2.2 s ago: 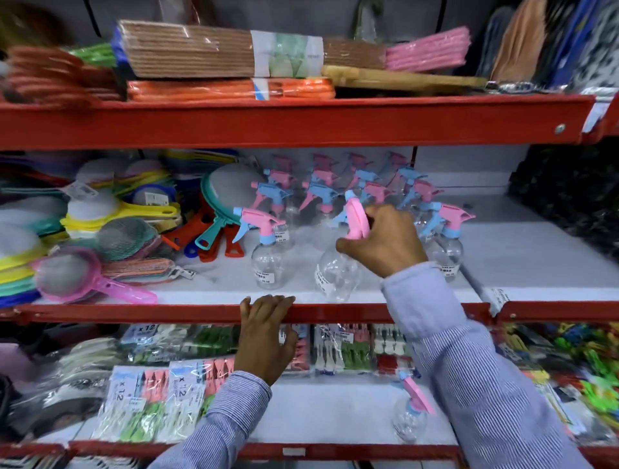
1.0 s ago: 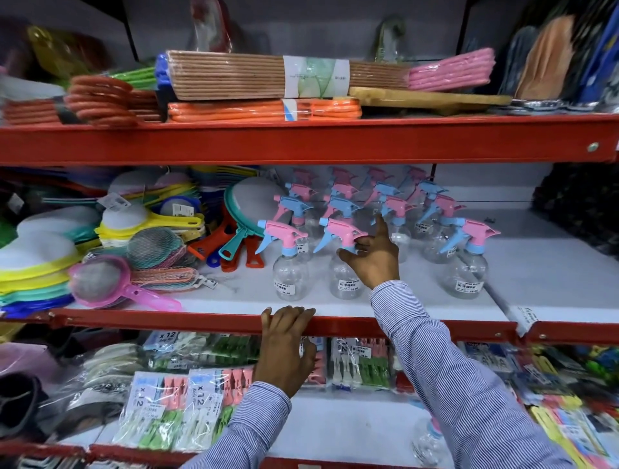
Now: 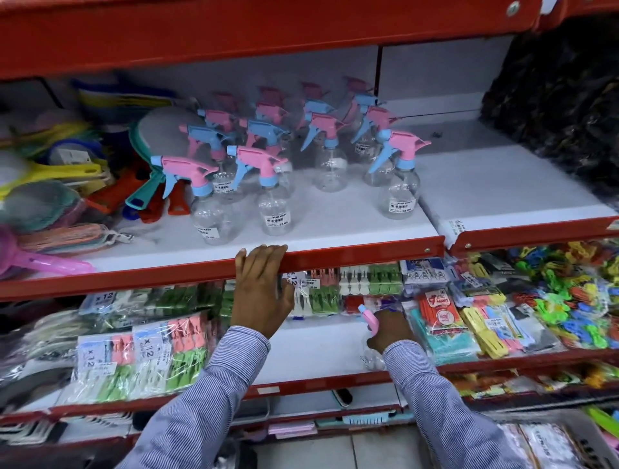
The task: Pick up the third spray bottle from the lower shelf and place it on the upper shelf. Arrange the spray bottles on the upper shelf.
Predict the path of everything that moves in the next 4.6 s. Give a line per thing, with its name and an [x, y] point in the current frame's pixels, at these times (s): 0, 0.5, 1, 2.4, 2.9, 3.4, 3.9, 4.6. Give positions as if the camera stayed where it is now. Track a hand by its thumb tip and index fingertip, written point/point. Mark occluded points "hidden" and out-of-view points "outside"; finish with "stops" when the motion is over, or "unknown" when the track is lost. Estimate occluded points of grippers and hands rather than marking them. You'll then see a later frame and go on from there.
clear spray bottle with pink trigger head: [372, 343] [352, 258] [331, 186] [337, 186] stops
left hand: [286, 281]/[283, 248] [287, 280]/[284, 248] [285, 285]/[286, 248] [341, 218]/[324, 199] [340, 215]/[324, 197] [271, 225]/[255, 209] [272, 220]/[264, 206] [200, 225]/[176, 206]
right hand: [372, 343]/[374, 326] [352, 252]/[365, 236] [326, 176]/[336, 166] [356, 217]/[363, 197] [356, 216]/[354, 200] [305, 222]/[304, 203] [291, 222]/[288, 205] [232, 228]/[238, 208]

